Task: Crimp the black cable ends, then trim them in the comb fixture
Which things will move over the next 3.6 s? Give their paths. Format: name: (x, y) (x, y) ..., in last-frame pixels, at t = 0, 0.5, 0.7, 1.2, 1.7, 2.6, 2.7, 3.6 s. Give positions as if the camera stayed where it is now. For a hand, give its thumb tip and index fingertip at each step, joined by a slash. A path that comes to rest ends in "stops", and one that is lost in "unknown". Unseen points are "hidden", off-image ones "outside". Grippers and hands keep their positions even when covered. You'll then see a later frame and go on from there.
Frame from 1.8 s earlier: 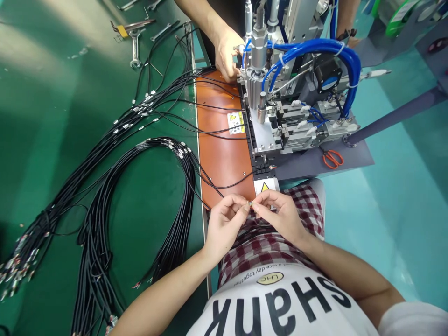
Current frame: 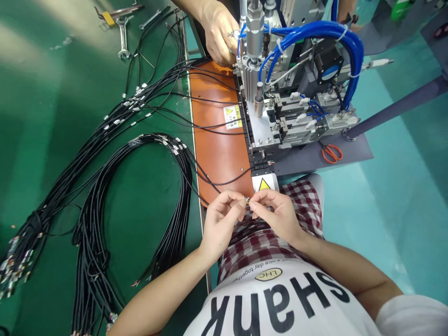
single black cable: (206, 205) (207, 206) (207, 206) (208, 205) (206, 206) (206, 206) (207, 206) (205, 218)
left hand: (244, 202)/(244, 204) (246, 203)/(246, 204) (246, 202)/(245, 204) (247, 203)/(246, 205) (246, 204)/(244, 201) (246, 204)/(245, 201) (246, 204)/(244, 203) (254, 216)/(252, 214)

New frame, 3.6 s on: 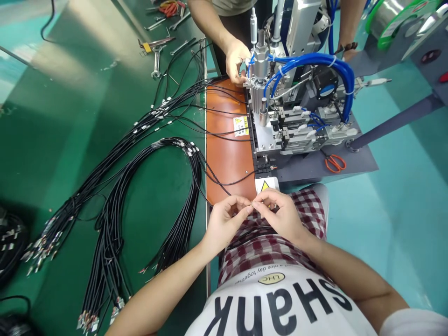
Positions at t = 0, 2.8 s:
left hand: (254, 209)/(252, 208) outside
right hand: (256, 204)/(256, 206) outside/(110, 298)

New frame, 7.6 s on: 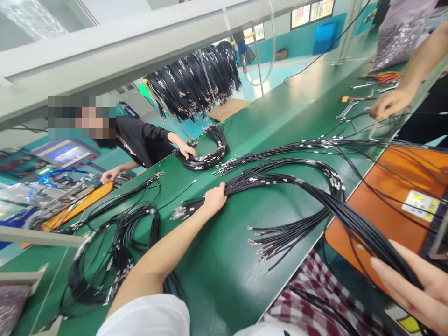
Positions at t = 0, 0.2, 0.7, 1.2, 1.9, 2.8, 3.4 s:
black cable bundle with metal connectors: (294, 182) (299, 169) (264, 184) (276, 194) (291, 204) (305, 224) (316, 226)
small clear plastic cable wrap: (300, 182) (300, 169) (270, 182) (274, 193) (287, 204) (303, 221) (308, 223)
left hand: (231, 198)/(228, 192) (228, 196)/(221, 196) (223, 208)/(219, 211) unknown

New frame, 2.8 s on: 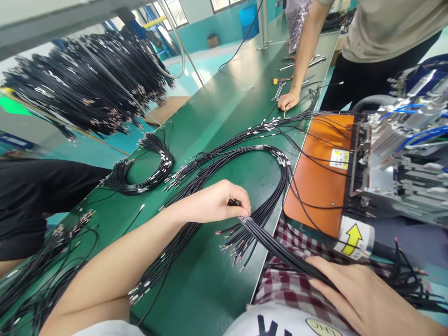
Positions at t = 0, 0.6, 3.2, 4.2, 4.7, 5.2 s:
black cable bundle with metal connectors: (245, 221) (254, 220) (216, 256) (264, 189) (248, 175) (222, 167)
right hand: (320, 283)/(304, 269) (332, 278)/(313, 275) unknown

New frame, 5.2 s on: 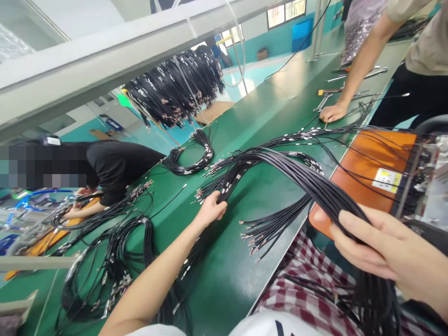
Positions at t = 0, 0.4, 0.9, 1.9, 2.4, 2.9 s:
black cable bundle with metal connectors: (270, 157) (233, 153) (205, 179) (185, 202) (173, 206) (181, 205)
left hand: (229, 205)/(227, 202) (203, 190)/(201, 195) (199, 203)/(219, 203) (171, 214)/(174, 218) (166, 225)/(156, 227) (186, 204)/(185, 199)
right hand: (331, 210)/(313, 214) (263, 199)/(262, 208) (213, 229)/(218, 241) (223, 258)/(219, 231) (216, 266)/(208, 240) (226, 266)/(214, 236)

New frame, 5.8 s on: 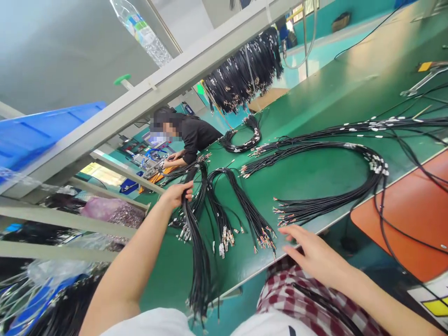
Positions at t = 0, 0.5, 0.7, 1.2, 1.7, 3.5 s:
black cable bundle with metal connectors: (224, 174) (218, 171) (218, 170) (221, 171) (225, 170) (221, 199)
black cable bundle with metal connectors: (190, 215) (175, 218) (170, 219) (170, 219) (170, 219) (203, 197)
right hand: (289, 247)/(279, 231) (250, 223)/(247, 202) (255, 216)/(248, 200) (254, 207)/(254, 200) (236, 193)/(237, 195) (254, 195)/(253, 194)

